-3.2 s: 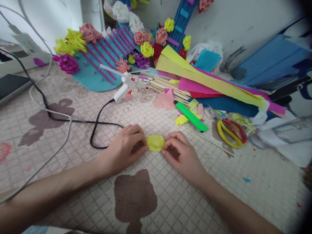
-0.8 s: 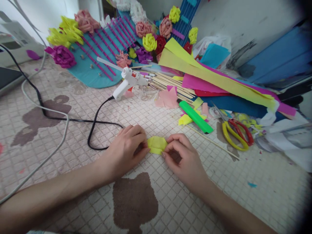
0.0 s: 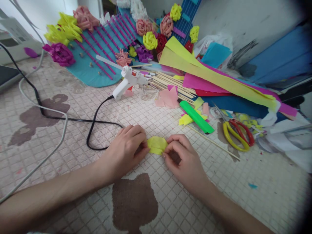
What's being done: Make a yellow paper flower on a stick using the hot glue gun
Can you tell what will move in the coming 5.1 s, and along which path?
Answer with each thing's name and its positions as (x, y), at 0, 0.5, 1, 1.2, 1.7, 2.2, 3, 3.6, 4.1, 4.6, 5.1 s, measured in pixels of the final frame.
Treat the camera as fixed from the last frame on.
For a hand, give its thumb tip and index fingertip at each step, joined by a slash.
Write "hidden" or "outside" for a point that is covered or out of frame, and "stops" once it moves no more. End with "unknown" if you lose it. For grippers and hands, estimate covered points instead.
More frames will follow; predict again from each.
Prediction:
left hand: (145, 145)/(145, 148) (146, 146)/(148, 146) (151, 148)/(150, 147) (144, 145)/(148, 142) (148, 143)/(150, 137) (150, 143)/(148, 141) (152, 150)/(148, 143) (150, 144)/(151, 146) (149, 148)/(151, 148) stops
right hand: (169, 154)/(167, 156) (169, 154)/(165, 153) (166, 153)/(163, 152) (169, 154)/(165, 149) (170, 147)/(171, 146) (168, 145)/(171, 143) (171, 147)/(163, 147) (173, 149)/(168, 145) (171, 155)/(167, 156) (171, 155)/(169, 157) (171, 155)/(170, 157)

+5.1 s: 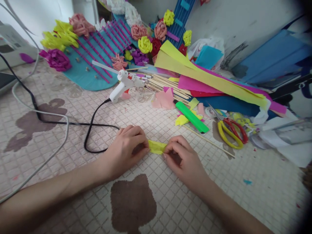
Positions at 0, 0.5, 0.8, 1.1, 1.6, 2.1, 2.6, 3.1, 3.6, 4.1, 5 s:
left hand: (147, 147)/(146, 149) (147, 147)/(146, 149) (146, 147)/(145, 149) (145, 147)/(144, 149) (145, 145)/(152, 143) (147, 146)/(151, 145) (146, 145)/(152, 145) (150, 150)/(150, 147) (148, 143)/(147, 144) (147, 143)/(148, 144) (157, 149)/(155, 150)
right hand: (168, 155)/(167, 157) (168, 154)/(167, 156) (168, 154)/(168, 156) (169, 154)/(167, 156) (169, 155)/(163, 150) (164, 151)/(162, 151) (166, 154)/(161, 151) (167, 152)/(161, 153) (167, 147)/(167, 151) (167, 148)/(166, 149) (161, 150)/(159, 153)

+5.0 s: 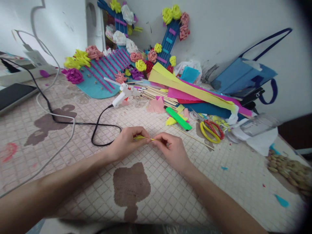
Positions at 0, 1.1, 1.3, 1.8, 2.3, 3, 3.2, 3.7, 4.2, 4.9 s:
yellow paper sheet folded into a strip: (146, 138) (149, 137) (149, 137) (148, 138) (149, 138) (154, 136) (151, 140) (151, 140) (149, 138) (153, 137)
left hand: (150, 140)/(149, 142) (149, 137)/(147, 140) (148, 136)/(147, 139) (149, 137)/(150, 140) (144, 136)/(147, 137) (149, 136)/(147, 139) (151, 139)/(150, 142) (150, 138)/(149, 139) (148, 136)/(146, 140) (151, 137)/(149, 140)
right hand: (154, 141)/(152, 144) (153, 141)/(153, 142) (154, 139)/(154, 143) (153, 140)/(152, 142) (154, 139)/(154, 142) (160, 135)/(158, 137) (154, 140)/(154, 140) (155, 139)/(154, 141) (153, 138)/(154, 141) (159, 135)/(159, 134)

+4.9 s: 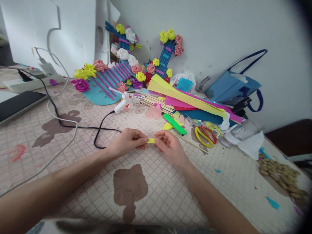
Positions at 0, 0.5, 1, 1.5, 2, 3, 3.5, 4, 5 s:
yellow paper sheet folded into a strip: (151, 140) (145, 139) (149, 141) (152, 129) (169, 132) (176, 139) (163, 142) (155, 143) (149, 146)
green utility knife: (175, 124) (175, 124) (175, 124) (175, 124) (177, 123) (190, 118) (186, 122) stops
wide pleated yellow paper piece: hidden hidden hidden hidden hidden (175, 124) (169, 127) (170, 126) (164, 134)
left hand: (149, 140)/(147, 144) (151, 144)/(149, 142) (147, 140)/(145, 143) (146, 128)/(144, 131) (163, 131)/(162, 134) (169, 134)/(171, 136) (156, 138)/(157, 141) (148, 140)/(147, 144) (147, 141)/(147, 144)
right hand: (157, 138)/(156, 138) (152, 140)/(153, 143) (155, 139)/(155, 140) (181, 127)/(184, 123) (179, 129)/(179, 122) (178, 125)/(175, 122) (175, 129)/(174, 127) (176, 128)/(177, 128) (153, 147)/(154, 150)

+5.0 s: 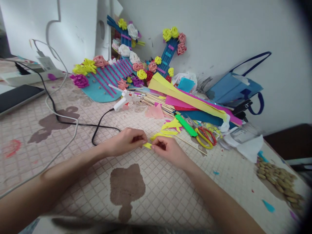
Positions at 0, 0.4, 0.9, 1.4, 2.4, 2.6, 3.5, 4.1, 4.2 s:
yellow paper sheet folded into a strip: (148, 146) (148, 135) (144, 137) (144, 138) (145, 138) (144, 139) (149, 142) (146, 141) (146, 141)
narrow folded yellow paper piece: (172, 125) (172, 125) (172, 125) (172, 125) (171, 125) (169, 124) (156, 145) (170, 124) (171, 124)
left hand: (146, 141)/(146, 144) (150, 137)/(146, 139) (146, 133)/(143, 135) (147, 134)/(144, 136) (147, 134)/(145, 137) (147, 134)/(145, 137) (150, 139)/(149, 141) (149, 137)/(147, 139) (149, 136)/(146, 138)
right hand: (151, 147)/(153, 150) (151, 142)/(153, 146) (173, 133)/(172, 133) (163, 146)/(163, 145) (174, 135)/(168, 133) (173, 132)/(169, 132) (155, 143)/(156, 145) (170, 133)/(168, 133) (166, 139)/(165, 141)

